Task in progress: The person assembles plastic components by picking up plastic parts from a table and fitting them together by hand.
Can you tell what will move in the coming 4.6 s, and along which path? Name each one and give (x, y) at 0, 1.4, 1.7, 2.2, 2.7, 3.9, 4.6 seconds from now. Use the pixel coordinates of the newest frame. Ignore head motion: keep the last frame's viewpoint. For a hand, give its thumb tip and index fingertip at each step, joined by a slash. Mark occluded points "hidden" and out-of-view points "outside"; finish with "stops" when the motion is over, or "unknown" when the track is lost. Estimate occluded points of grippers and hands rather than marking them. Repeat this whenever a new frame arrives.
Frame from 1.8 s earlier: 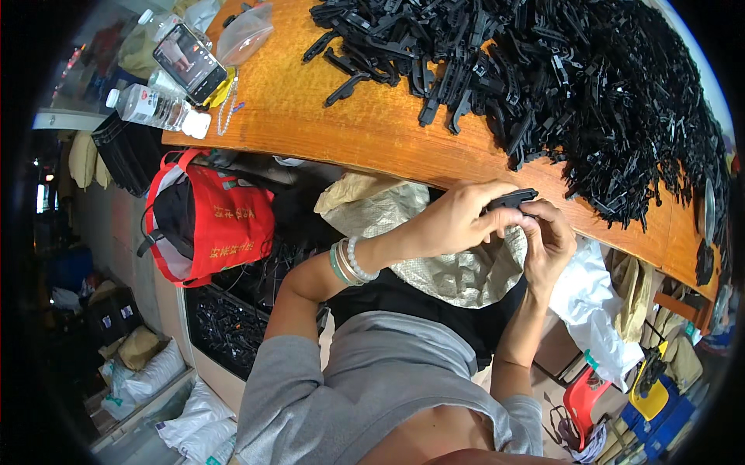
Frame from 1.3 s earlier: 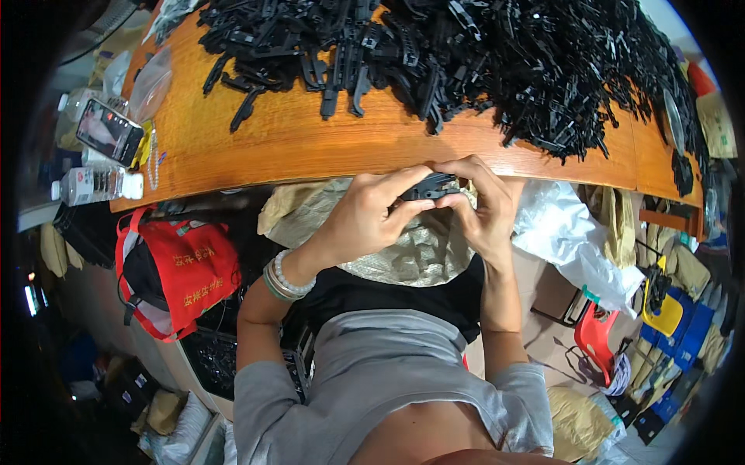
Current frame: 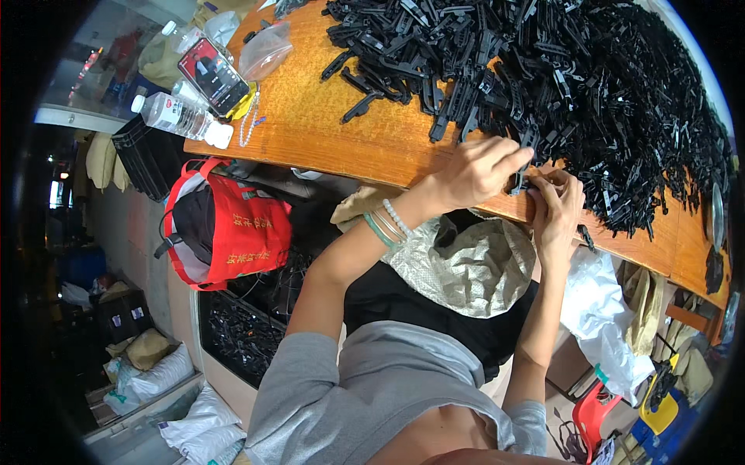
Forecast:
black plastic housing: (519, 174) (498, 218) (500, 228) (461, 237) hidden hidden hidden
thin black plastic lever: (536, 184) (503, 229) (516, 231) hidden hidden hidden hidden
thin black plastic lever: (585, 237) (585, 237) (585, 237) (583, 230) (554, 220) (525, 226) hidden
black plastic housing: hidden (506, 145) (506, 145) (506, 145) (503, 155) (512, 220) hidden
left hand: (510, 166)/(531, 155) (492, 235)/(503, 204) (492, 242)/(506, 215) (475, 243)/(474, 230) (481, 159)/(495, 154) (498, 234)/(511, 211) (515, 198)/(517, 180)
right hand: (539, 189)/(541, 178) (507, 231)/(520, 215) (501, 237)/(517, 217) (579, 240)/(587, 230) (544, 221)/(550, 206) (506, 230)/(523, 212) (558, 187)/(560, 172)

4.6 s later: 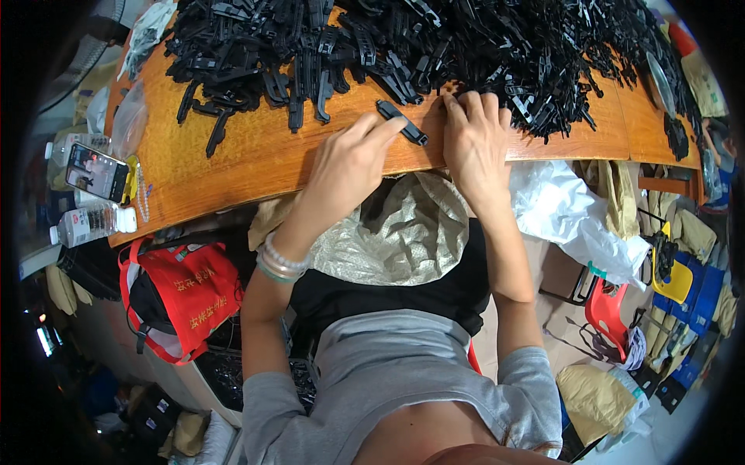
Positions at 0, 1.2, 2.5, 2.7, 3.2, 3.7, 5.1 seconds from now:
black plastic housing: (402, 122) (397, 153) (395, 181) (394, 181) hidden hidden hidden
black plastic housing: hidden hidden hidden hidden hidden (381, 116) (409, 155)
left hand: (405, 148)/(400, 128) (389, 143)/(403, 140) (395, 201)/(398, 169) (394, 200)/(398, 169) (359, 77)/(357, 50) (389, 77)/(366, 45) (398, 158)/(411, 154)
right hand: (457, 114)/(452, 96) (415, 178)/(415, 163) (403, 191)/(411, 167) (404, 188)/(410, 167) (407, 132)/(409, 115) (397, 67)/(399, 45) (418, 181)/(421, 166)

